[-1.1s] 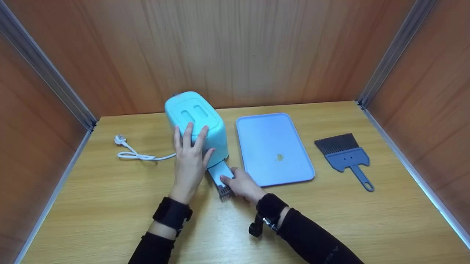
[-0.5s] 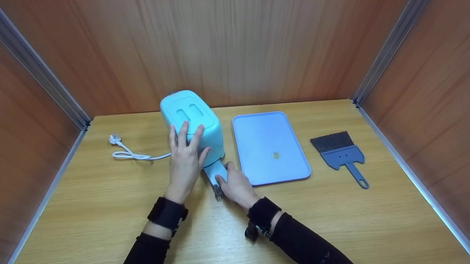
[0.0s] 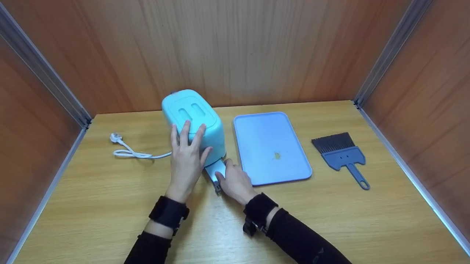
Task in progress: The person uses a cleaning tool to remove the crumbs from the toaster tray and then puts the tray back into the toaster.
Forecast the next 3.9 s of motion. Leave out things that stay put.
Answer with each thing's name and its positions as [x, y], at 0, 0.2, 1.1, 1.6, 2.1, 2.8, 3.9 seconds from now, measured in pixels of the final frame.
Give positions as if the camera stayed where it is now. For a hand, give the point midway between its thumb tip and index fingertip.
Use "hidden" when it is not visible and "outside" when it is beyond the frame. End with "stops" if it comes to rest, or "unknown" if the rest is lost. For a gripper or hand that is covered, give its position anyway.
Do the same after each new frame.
toaster crumb tray: [217, 175] [215, 173] [217, 168] [214, 166] stops

